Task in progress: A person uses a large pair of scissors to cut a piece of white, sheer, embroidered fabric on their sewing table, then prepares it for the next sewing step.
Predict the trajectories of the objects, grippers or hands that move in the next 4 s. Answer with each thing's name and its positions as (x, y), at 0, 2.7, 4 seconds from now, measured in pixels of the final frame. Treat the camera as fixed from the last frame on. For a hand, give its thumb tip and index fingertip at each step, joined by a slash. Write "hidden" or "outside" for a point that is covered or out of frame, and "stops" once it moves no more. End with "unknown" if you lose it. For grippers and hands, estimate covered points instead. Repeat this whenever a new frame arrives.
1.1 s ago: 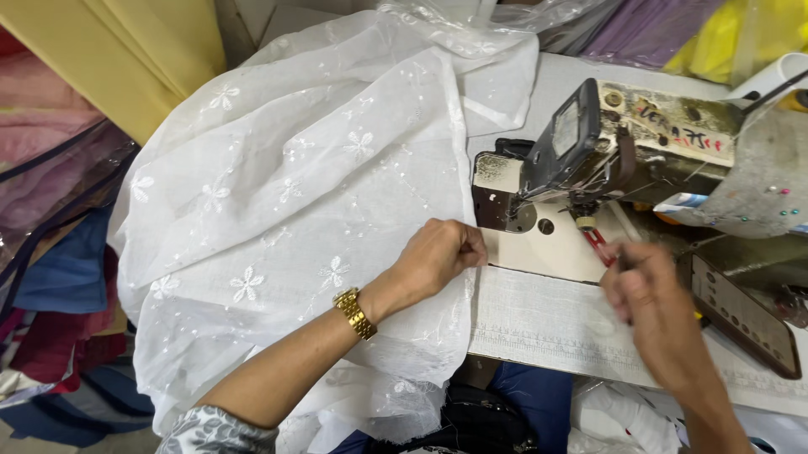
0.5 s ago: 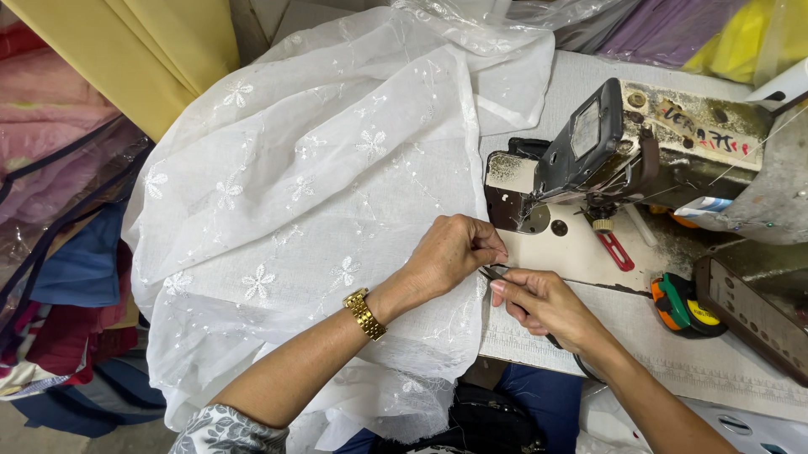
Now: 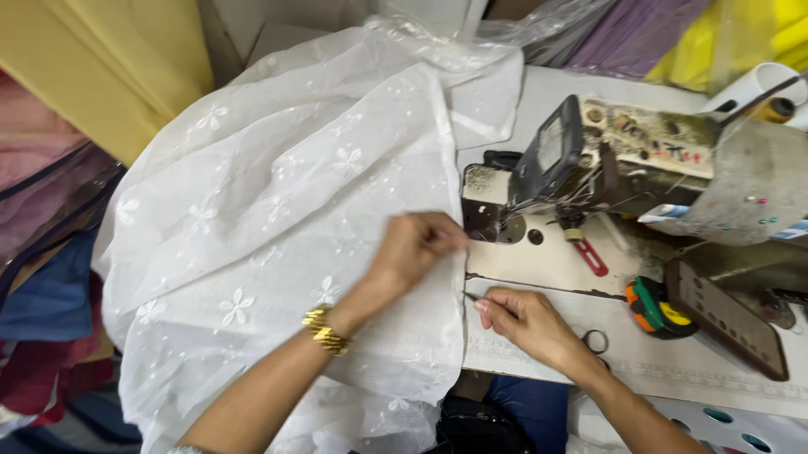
large dark metal scissors: (543, 328) (579, 284) (579, 284)
right hand: (481, 303)/(482, 327) (527, 371)/(516, 353) (510, 332)/(497, 327)

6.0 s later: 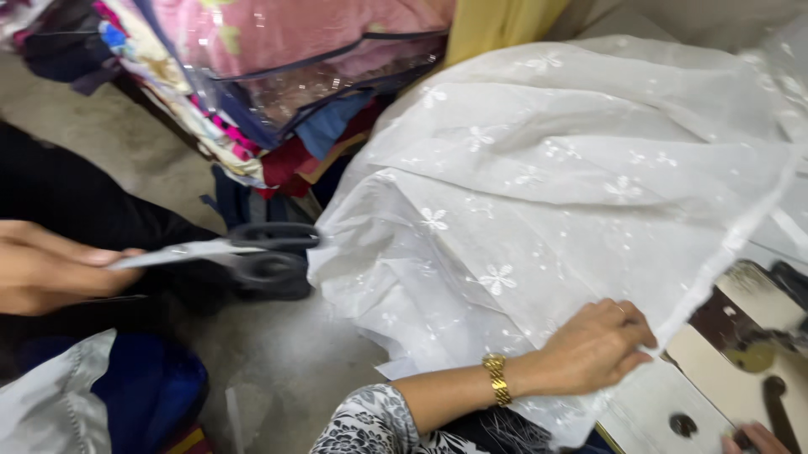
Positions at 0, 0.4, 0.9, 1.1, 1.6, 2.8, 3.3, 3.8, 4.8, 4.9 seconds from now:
white sheer embroidered fabric: (555, 214) (549, 219) (569, 203) stops
small metal bobbin: (740, 438) (745, 453) (737, 449) (740, 445) (747, 447) stops
left hand: (653, 367)/(653, 353) (654, 365)/(658, 352) (759, 373)/(751, 337) (749, 350)/(746, 347) (751, 352)/(743, 354) (511, 354)/(505, 351) (513, 234)/(504, 241) outside (692, 448)/outside (651, 397)/(652, 401)
right hand: (729, 440)/(727, 441) (770, 443)/(785, 441) (709, 442)/(753, 437) (719, 445)/(759, 439) outside outside outside outside/(752, 423) outside outside

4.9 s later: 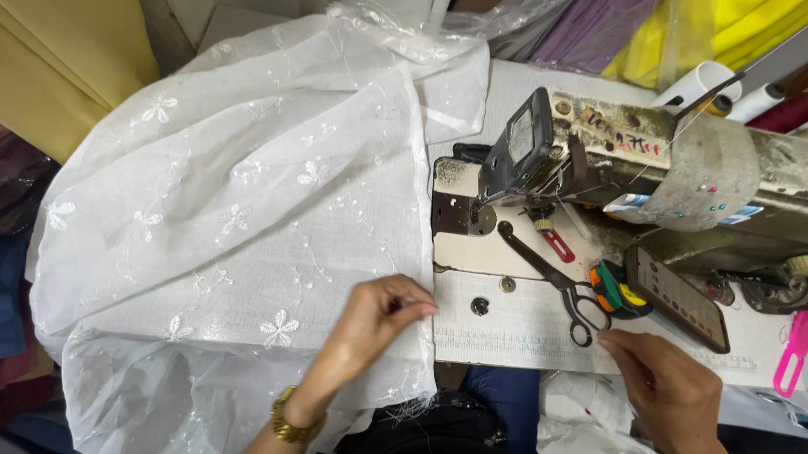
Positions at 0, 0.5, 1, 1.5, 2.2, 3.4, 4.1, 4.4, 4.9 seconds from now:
small metal bobbin: (508, 284) (508, 284) (508, 284) (508, 284) (508, 284) (452, 267) (455, 273) (454, 271) (452, 277)
left hand: (434, 310)/(438, 312) (494, 338)/(501, 331) (483, 320)/(482, 313) (467, 304)/(465, 301) (512, 325)/(509, 319) (449, 264)/(448, 255) (456, 273)/(455, 259) (459, 279)/(459, 261) (454, 285)/(458, 270)
right hand: (606, 343)/(605, 336) (540, 327)/(512, 297) (559, 338)/(562, 332) (631, 321)/(637, 322) (531, 340)/(529, 348) (463, 273)/(474, 282) (479, 280)/(479, 280) (477, 283)/(477, 283) (512, 272)/(513, 269)

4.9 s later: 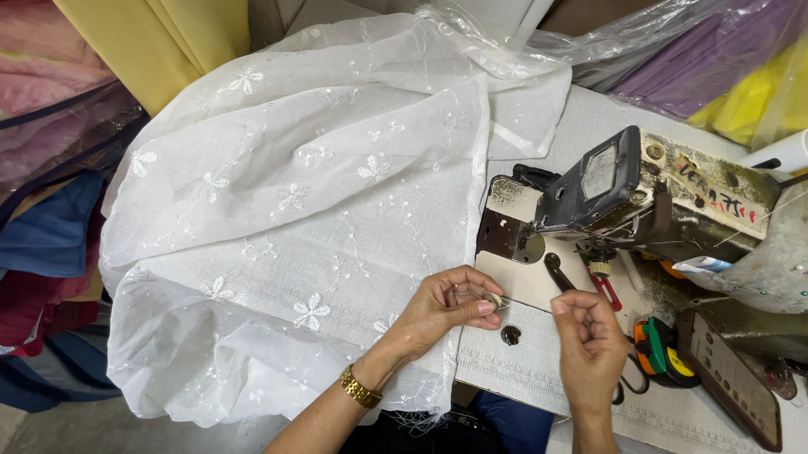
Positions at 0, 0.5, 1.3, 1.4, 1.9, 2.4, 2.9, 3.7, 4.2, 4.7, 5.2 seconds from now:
small metal bobbin: (494, 300) (488, 299) (495, 306) (496, 307) (500, 312) (500, 312) (488, 306) (543, 333) (543, 366) (537, 404) (557, 404)
left hand: (494, 308)/(500, 294) (497, 312)/(496, 289) (479, 318)/(488, 313) (488, 318)/(504, 309) (520, 353)/(529, 350) (534, 363)/(543, 350) (478, 313)/(492, 298) (540, 341)/(550, 323) (542, 371)/(550, 352) (533, 392)/(534, 384) (554, 395)/(557, 383)
right hand: (555, 307)/(556, 305) (496, 313)/(498, 309) (630, 370)/(638, 337) (620, 373)/(620, 357) (577, 377)/(577, 359) (550, 367)/(549, 374) (581, 350)/(587, 344) (552, 345)/(557, 339) (556, 354)/(547, 356) (556, 388)/(542, 381) (569, 392)/(559, 385)

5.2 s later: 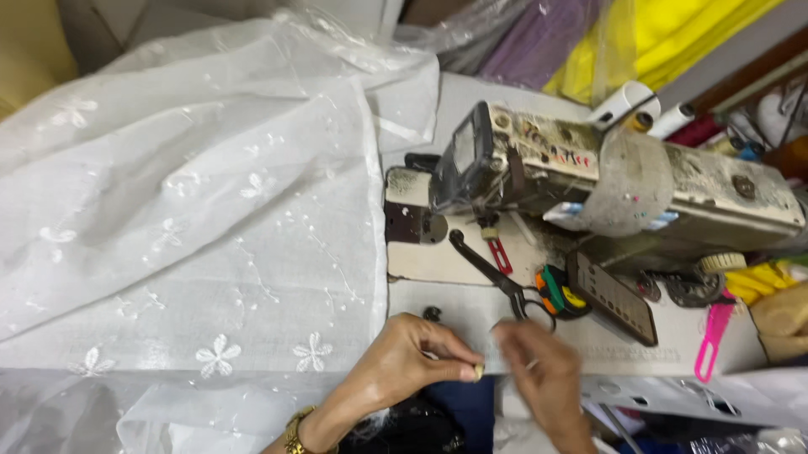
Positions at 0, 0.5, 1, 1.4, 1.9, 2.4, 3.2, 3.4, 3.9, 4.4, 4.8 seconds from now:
small metal bobbin: (478, 371) (479, 381) (294, 276) (223, 300) (420, 315) (392, 325) (425, 368) (426, 356) (436, 330) (438, 350) (438, 312)
red thread snips: (499, 255) (493, 255) (595, 317) (548, 268) (500, 244) stops
left hand: (475, 363)/(476, 352) (480, 387)/(479, 371) (292, 290)/(285, 272) (211, 321)/(194, 305) (422, 326)/(416, 308) (400, 341)/(399, 335) (425, 354)/(421, 350) (424, 359)/(423, 344) (433, 327)/(432, 319) (434, 341)/(434, 331) (440, 322)/(438, 313)
right hand: (490, 357)/(482, 353) (486, 258)/(502, 245) (602, 318)/(584, 311) (565, 281)/(561, 270) (454, 346)/(433, 300) (447, 367)/(430, 365) (461, 339)/(448, 338) (437, 354)/(438, 357) (450, 338)/(445, 343) (455, 320)/(451, 313) (449, 342)/(441, 336)

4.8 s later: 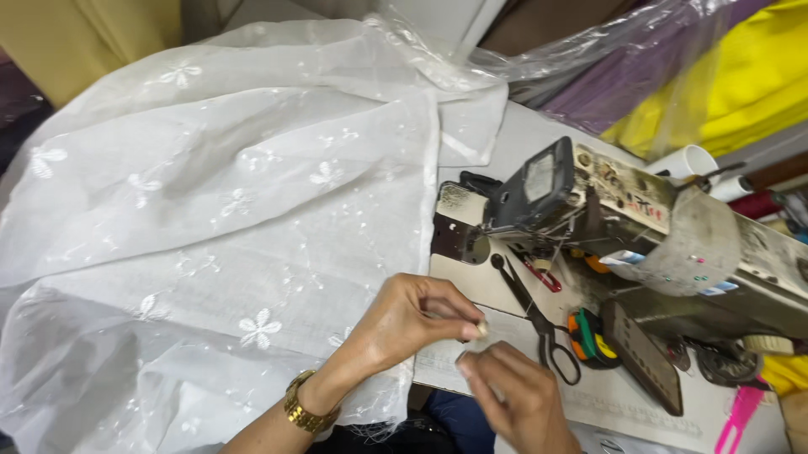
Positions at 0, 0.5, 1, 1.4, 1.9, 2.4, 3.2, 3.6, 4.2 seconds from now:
small metal bobbin: (482, 329) (483, 342) (488, 349) hidden hidden hidden hidden hidden hidden
left hand: (483, 340)/(481, 330) (480, 351)/(480, 337) (486, 354)/(486, 346) (504, 324)/(517, 323) (497, 326)/(494, 291) (489, 335)/(490, 319) (496, 342)/(497, 334) (496, 345)/(499, 340) (498, 346)/(501, 341)
right hand: (485, 361)/(476, 353) (488, 358)/(483, 355) (487, 374)/(480, 375) (504, 315)/(487, 318) (490, 293)/(487, 285) (482, 296)/(472, 298) (567, 451)/(553, 448) (489, 429)/(490, 423) (469, 438)/(469, 432)

